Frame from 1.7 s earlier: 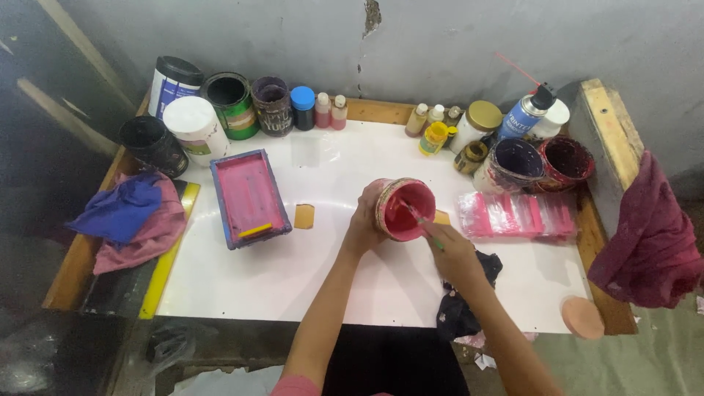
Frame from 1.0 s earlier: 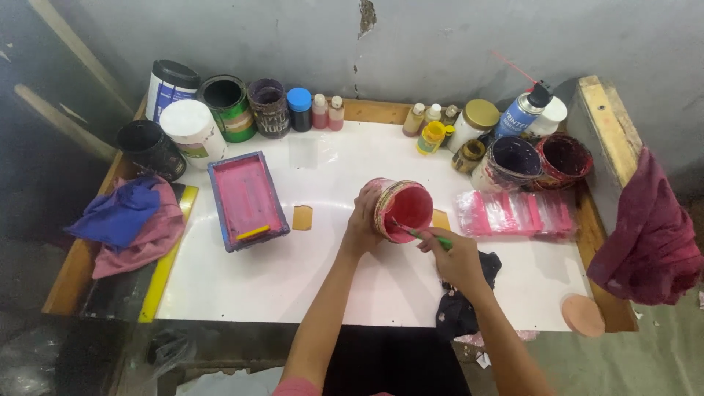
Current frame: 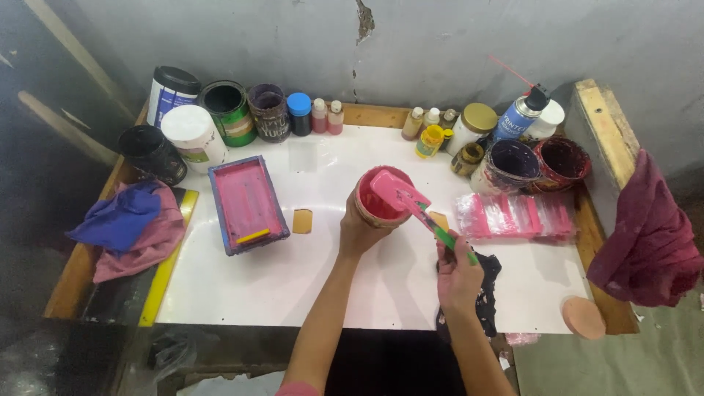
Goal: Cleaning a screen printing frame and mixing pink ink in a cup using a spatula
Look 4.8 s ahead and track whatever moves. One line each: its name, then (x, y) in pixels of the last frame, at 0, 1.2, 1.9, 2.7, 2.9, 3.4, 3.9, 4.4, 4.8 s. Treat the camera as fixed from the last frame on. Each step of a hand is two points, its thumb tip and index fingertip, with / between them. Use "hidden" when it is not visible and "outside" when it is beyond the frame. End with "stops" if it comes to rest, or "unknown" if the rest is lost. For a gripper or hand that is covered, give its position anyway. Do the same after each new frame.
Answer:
pink ink cup: (384, 199) (391, 206) (399, 219) (387, 206) (386, 205) (389, 204) (392, 206) (397, 211) (400, 214)
green-handled spatula: (424, 217) (425, 211) (399, 193) (399, 206) (413, 195) (410, 203) (410, 212) (410, 225) (410, 217)
left hand: (404, 218)/(366, 179) (400, 224)/(377, 192) (407, 248)/(382, 193) (402, 232)/(365, 186) (407, 226)/(360, 181) (404, 228)/(357, 187) (406, 231)/(368, 188) (408, 237)/(385, 190) (408, 234)/(380, 194)
right hand: (463, 239)/(452, 233) (442, 203)/(438, 208) (397, 195)/(395, 201) (397, 202)/(404, 209) (414, 191)/(414, 193) (414, 216)/(412, 209) (415, 227)/(411, 221) (416, 238)/(409, 232) (424, 234)/(413, 225)

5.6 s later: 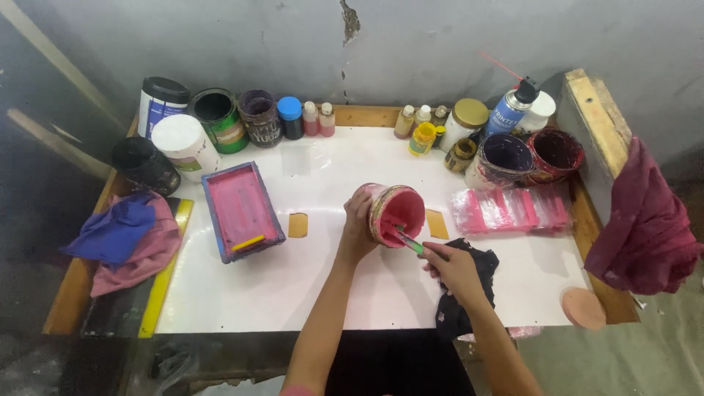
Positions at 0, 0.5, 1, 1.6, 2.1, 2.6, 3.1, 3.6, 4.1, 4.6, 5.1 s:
pink ink cup: (392, 215) (391, 212) (379, 201) (376, 201) (378, 200) (393, 213) (389, 211) (392, 214) (385, 206) (375, 201) (377, 202)
green-handled spatula: (407, 240) (406, 230) (411, 221) (417, 215) (413, 219) (411, 222) (405, 232) (406, 235) (404, 227) (413, 221) (419, 214)
left hand: (400, 226)/(372, 199) (402, 233)/(374, 193) (400, 222)/(354, 184) (398, 219)/(353, 183) (400, 220)/(355, 180) (400, 229)/(374, 193) (397, 217)/(370, 191) (394, 223)/(373, 197) (401, 223)/(359, 188) (401, 220)/(357, 178) (401, 218)/(354, 180)
right hand: (424, 252)/(424, 246) (425, 241)/(411, 249) (433, 242)/(430, 242) (435, 237)/(438, 232) (431, 243)/(434, 239) (425, 236)/(419, 231) (425, 249)/(423, 248) (409, 242)/(410, 243) (419, 238)/(413, 240) (428, 242)/(429, 238) (439, 236)/(439, 228)

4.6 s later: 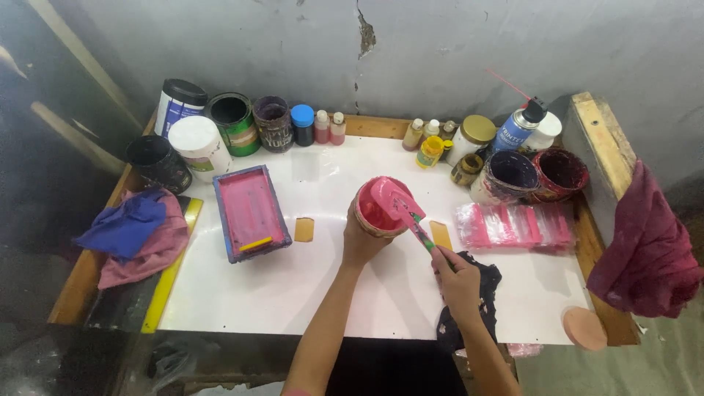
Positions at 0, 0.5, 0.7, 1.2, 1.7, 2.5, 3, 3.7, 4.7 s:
pink ink cup: (383, 208) (384, 209) (384, 209) (387, 210) (408, 225) (401, 219) (402, 223) (406, 226) (387, 213)
green-handled spatula: (418, 230) (425, 223) (425, 220) (423, 232) (422, 218) (410, 239) (412, 245) (420, 242) (408, 237)
left hand: (407, 229)/(366, 185) (407, 226)/(363, 186) (408, 225)/(363, 185) (406, 228)/(369, 185) (418, 249)/(387, 204) (417, 237)/(393, 196) (416, 230)/(399, 203) (406, 233)/(388, 205) (408, 235)/(364, 186)
right hand: (433, 251)/(433, 248) (443, 246)/(444, 238) (442, 245)/(443, 238) (436, 250)/(440, 247) (436, 230)/(436, 230) (427, 254)/(419, 252) (429, 261)/(430, 261) (437, 258)/(436, 258) (421, 252)/(410, 256)

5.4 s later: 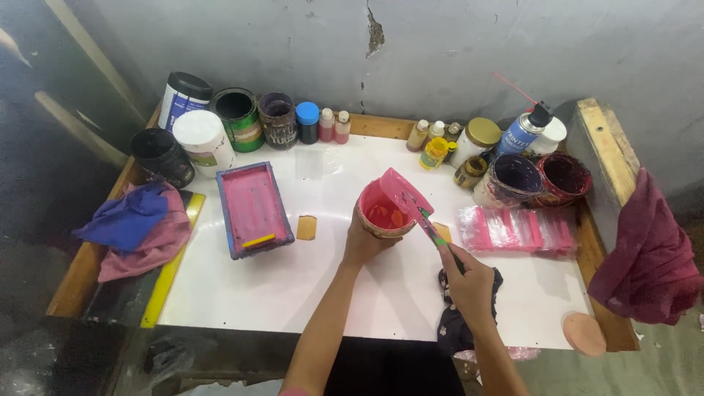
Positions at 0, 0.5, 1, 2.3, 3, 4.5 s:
pink ink cup: (386, 209) (388, 209) (390, 210) (399, 222) (395, 218) (387, 212)
green-handled spatula: (427, 224) (430, 222) (419, 242) (423, 250) (432, 251) (393, 232)
left hand: (411, 235)/(368, 186) (413, 234)/(369, 186) (405, 233)/(373, 185) (405, 235)/(386, 201) (395, 227)/(381, 201) (404, 234)/(367, 187)
right hand: (444, 250)/(445, 248) (446, 248)/(445, 244) (428, 257)/(431, 254) (434, 261)/(432, 257) (444, 270)/(442, 266) (409, 250)/(405, 245)

